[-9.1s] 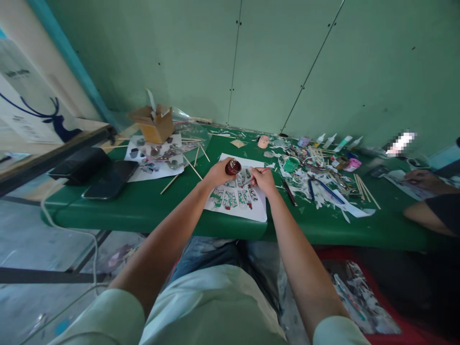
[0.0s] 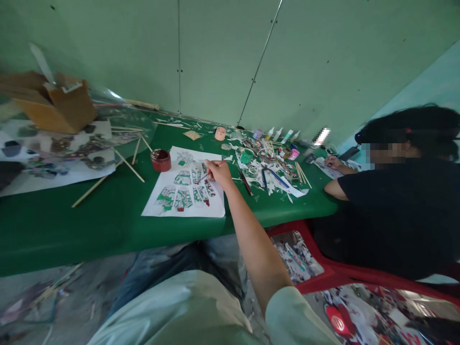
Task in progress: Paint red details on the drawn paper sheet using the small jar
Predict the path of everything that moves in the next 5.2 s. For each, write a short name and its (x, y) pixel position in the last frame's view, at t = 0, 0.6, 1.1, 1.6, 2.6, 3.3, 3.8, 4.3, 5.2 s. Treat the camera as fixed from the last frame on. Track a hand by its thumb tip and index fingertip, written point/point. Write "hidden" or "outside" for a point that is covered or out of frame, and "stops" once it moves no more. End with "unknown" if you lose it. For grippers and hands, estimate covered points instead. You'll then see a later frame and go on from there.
small red paint jar: (161, 160) (161, 160) (159, 161) (183, 160) (185, 166) stops
thin paint brush: (206, 173) (207, 171) (206, 174) (216, 167) (210, 165) (211, 167) (208, 173) stops
right hand: (205, 158)/(208, 171) (206, 158)/(209, 171) (203, 163)/(206, 174) (216, 153)/(215, 166) (215, 154)/(212, 164) (216, 154)/(213, 166) (206, 161)/(209, 173) stops

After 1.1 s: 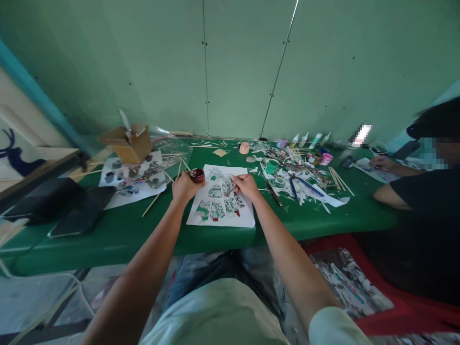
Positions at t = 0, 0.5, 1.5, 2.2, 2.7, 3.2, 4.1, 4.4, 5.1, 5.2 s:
small red paint jar: (197, 176) (216, 174) (217, 180) stops
thin paint brush: (235, 185) (244, 178) (239, 177) (240, 179) (237, 184) stops
left hand: (205, 183)/(191, 173) (221, 181)/(216, 165) (219, 188)/(218, 173) stops
right hand: (232, 175)/(235, 186) (243, 166)/(243, 178) (243, 167)/(240, 176) (243, 167)/(241, 177) (234, 173)/(238, 184) stops

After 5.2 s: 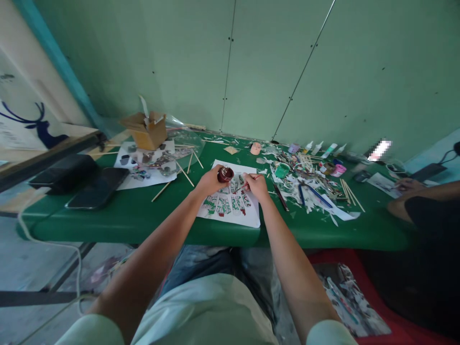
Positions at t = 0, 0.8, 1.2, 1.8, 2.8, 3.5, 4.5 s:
right hand: (244, 173)/(245, 184) (246, 172)/(247, 182) (252, 167)/(247, 182) (244, 173)/(246, 184) (244, 173)/(245, 184) (247, 169)/(247, 183) (244, 174)/(246, 184)

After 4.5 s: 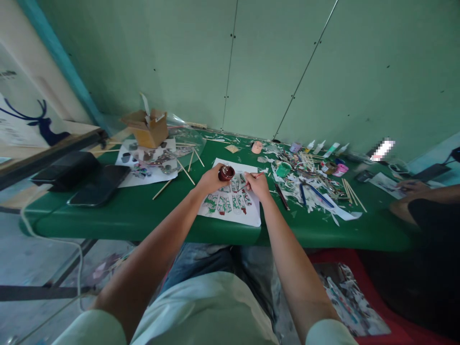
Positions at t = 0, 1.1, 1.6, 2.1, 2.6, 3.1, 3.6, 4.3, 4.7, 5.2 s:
thin paint brush: (246, 184) (246, 183) (248, 176) (244, 175) (246, 175) (246, 175) (247, 174) (247, 174) (251, 179) (246, 183)
right hand: (244, 172)/(247, 183) (245, 173)/(246, 183) (259, 164)/(253, 174) (250, 166)/(246, 174) (254, 165)/(250, 174) (253, 166)/(249, 175) (258, 164)/(252, 173) (256, 165)/(250, 175) (252, 166)/(251, 178) (244, 171)/(246, 182)

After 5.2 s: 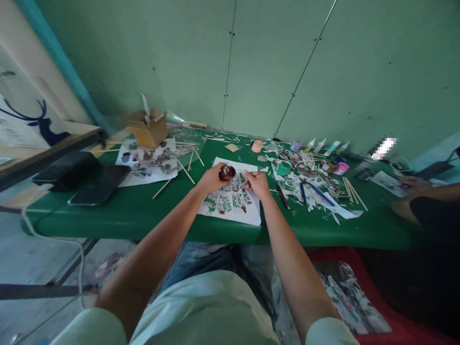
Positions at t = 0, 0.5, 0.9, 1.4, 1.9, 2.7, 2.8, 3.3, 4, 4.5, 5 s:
thin paint brush: (247, 182) (246, 183) (246, 182) (246, 182) (245, 182) (245, 182) (244, 182) (245, 182) (248, 173) stops
right hand: (244, 170)/(247, 182) (244, 171)/(247, 182) (245, 171)/(247, 182) (245, 170)/(247, 181) (242, 171)/(244, 182) (241, 172)/(243, 183) (241, 172)/(244, 182) (241, 173)/(243, 183) (260, 162)/(253, 172) (253, 165)/(248, 174) (256, 164)/(253, 173)

